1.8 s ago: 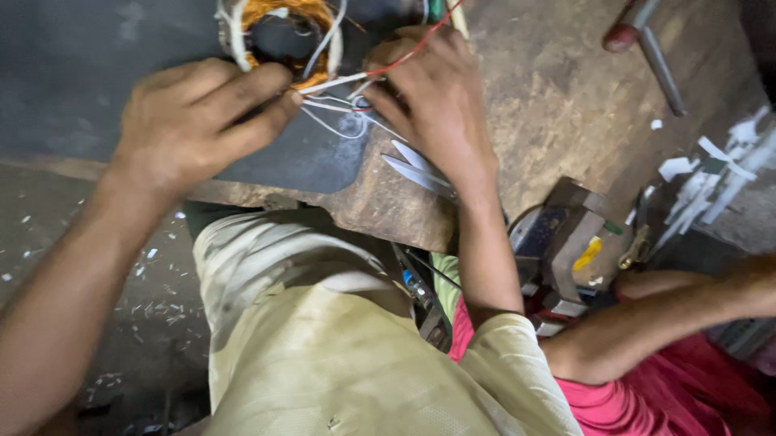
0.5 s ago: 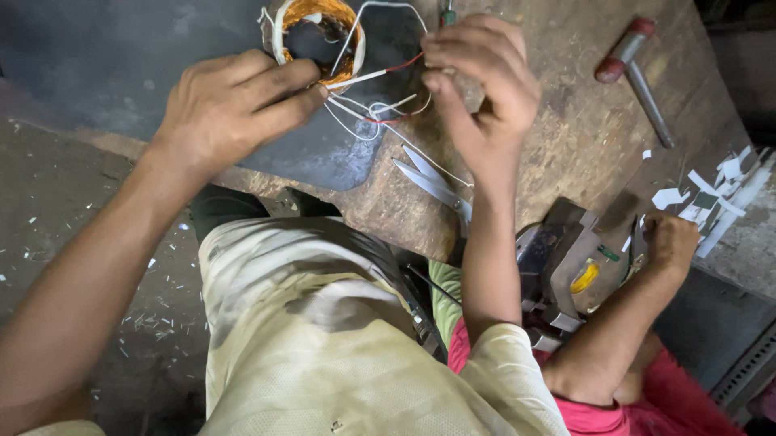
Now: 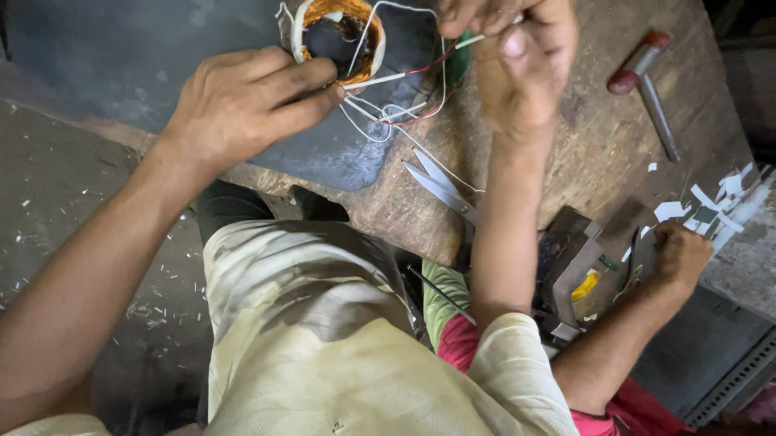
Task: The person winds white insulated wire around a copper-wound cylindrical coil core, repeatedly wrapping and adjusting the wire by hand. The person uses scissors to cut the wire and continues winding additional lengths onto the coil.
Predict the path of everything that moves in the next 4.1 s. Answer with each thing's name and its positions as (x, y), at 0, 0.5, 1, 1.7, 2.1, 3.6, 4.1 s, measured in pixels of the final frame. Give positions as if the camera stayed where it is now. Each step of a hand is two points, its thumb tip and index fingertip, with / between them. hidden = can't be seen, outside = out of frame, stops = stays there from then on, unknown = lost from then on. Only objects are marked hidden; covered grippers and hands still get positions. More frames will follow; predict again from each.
copper-wound coil core: (337, 39) (336, 39) (342, 37) (342, 40) (348, 38) (344, 27) (349, 26)
right hand: (506, 41)/(493, 28) (416, 50)/(405, 31) (394, 75)/(396, 53) (375, 90)/(374, 76) (410, 77)/(420, 63) (375, 79)/(371, 60) (374, 90)/(370, 72)

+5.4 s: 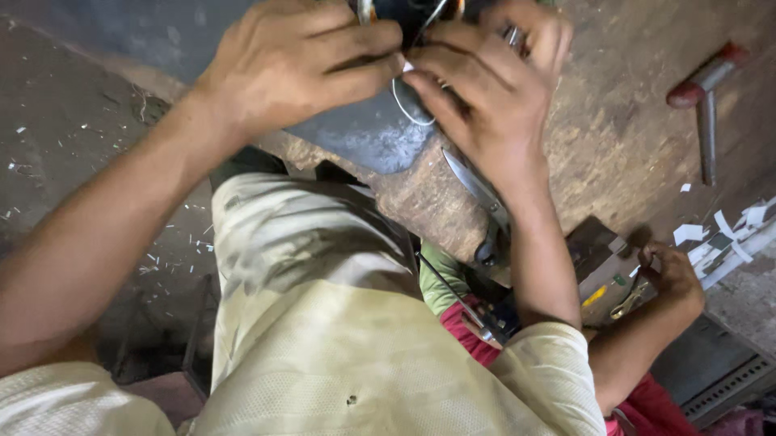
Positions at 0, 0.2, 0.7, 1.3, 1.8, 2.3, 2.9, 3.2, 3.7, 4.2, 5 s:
copper-wound coil core: (410, 12) (403, 9) (386, 1) outside outside outside outside outside hidden hidden outside
white insulated wire: (410, 115) (410, 115) (410, 115) (410, 115) (406, 64) (384, 68) (357, 65) (365, 53) (366, 61) (367, 61) (396, 67)
left hand: (360, 70)/(384, 64) (360, 64)/(379, 52) (361, 54)/(355, 40) (331, 36)/(321, 14) (331, 38)/(317, 25) (326, 38)/(318, 31) (334, 44)/(321, 34) (339, 38)/(326, 26) (347, 33)/(329, 26) unknown
right hand: (410, 76)/(423, 53) (433, 70)/(437, 47) unknown

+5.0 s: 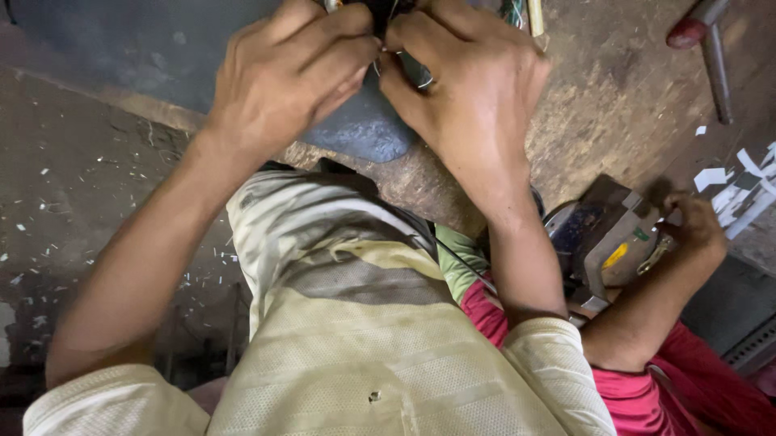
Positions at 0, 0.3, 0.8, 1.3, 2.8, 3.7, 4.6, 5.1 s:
copper-wound coil core: (376, 10) (390, 9) (388, 15) (388, 23) outside outside outside outside
white insulated wire: (418, 82) (384, 70) (382, 73) (417, 73) (417, 73) (481, 58) (478, 56) (466, 58)
left hand: (358, 72)/(365, 48) (361, 73)/(364, 33) (350, 65)/(362, 39) (342, 70)/(356, 48) (365, 50)/(363, 34) (374, 62)/(382, 44) (365, 52)/(368, 36) (361, 49)/(364, 36)
right hand: (395, 61)/(402, 37) (396, 59)/(401, 30) (396, 62)/(398, 40) (438, 95)/(463, 83) (561, 15)/(568, 3) (486, 70)/(508, 27) (528, 82)/(522, 23) (502, 59)/(517, 41)

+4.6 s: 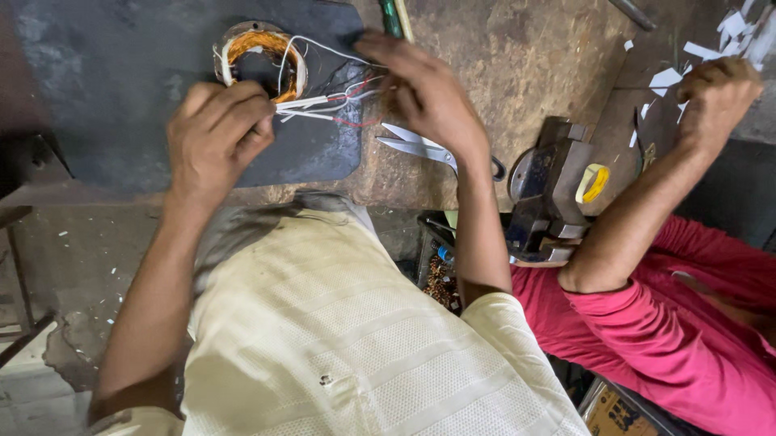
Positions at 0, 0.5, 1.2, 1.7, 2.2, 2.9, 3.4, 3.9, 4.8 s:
white insulated wire: (358, 85) (358, 88) (365, 74) (372, 72) (358, 70) (375, 64) (374, 52) (374, 33) (386, 67)
right hand: (408, 84)/(369, 51) (385, 76)/(387, 60) (401, 60)/(398, 53) (393, 78)/(391, 57) (367, 76)/(366, 50) (402, 13)/(398, 26) outside outside (438, 54)/(437, 41)

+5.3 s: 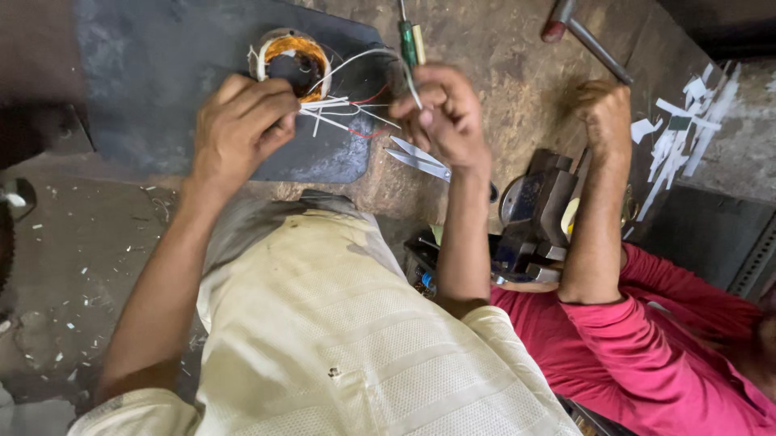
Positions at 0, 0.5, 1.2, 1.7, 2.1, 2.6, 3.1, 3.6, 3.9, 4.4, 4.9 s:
white insulated wire: (378, 91) (388, 88) (397, 90) (389, 86) (387, 84) (393, 71) (390, 98) (320, 174) (300, 176) (368, 136) (307, 115)
left hand: (294, 125)/(292, 106) (294, 121)/(290, 105) (294, 117)/(292, 99) (295, 112)/(291, 99) (300, 116)/(292, 100) (295, 118)/(293, 96) (294, 119)/(291, 99) (290, 119)/(289, 102) (291, 115)/(288, 100) (281, 117)/(281, 102) (274, 106)/(269, 87)
right hand: (419, 106)/(415, 74) (429, 85)/(425, 55) (386, 148)/(387, 131) (386, 135)/(387, 114) (416, 112)/(408, 91) (432, 59)/(437, 45) (439, 145)/(439, 140) (348, 268)/(331, 269) (346, 256)/(326, 241) (458, 158)/(464, 143) (317, 122)/(314, 103)

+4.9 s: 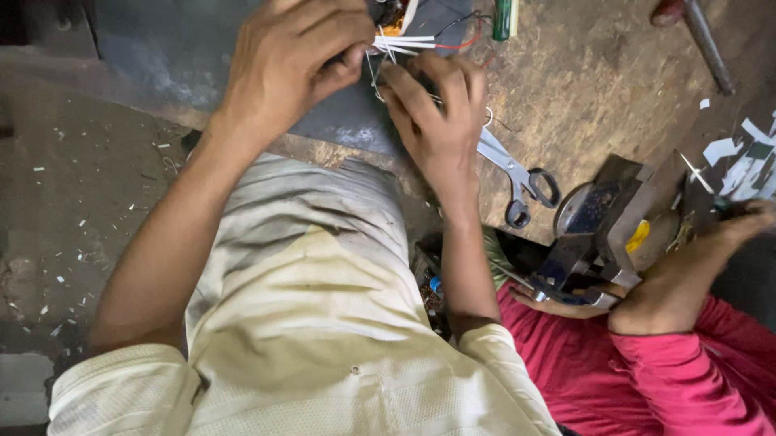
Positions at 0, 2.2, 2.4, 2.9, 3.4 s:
copper-wound coil core: (390, 15) hidden (361, 14) (370, 6) hidden
white insulated wire: (378, 82) (364, 83) (379, 76) (378, 88) (377, 147)
left hand: (350, 66)/(353, 42) (345, 64)/(344, 50) (329, 51)/(336, 22) (331, 45)/(335, 21) (346, 31)/(341, 22)
right hand: (386, 92)/(392, 69) (370, 42)/(381, 33) (391, 85)/(406, 74) (392, 144)/(393, 132) (394, 267)/(394, 262)

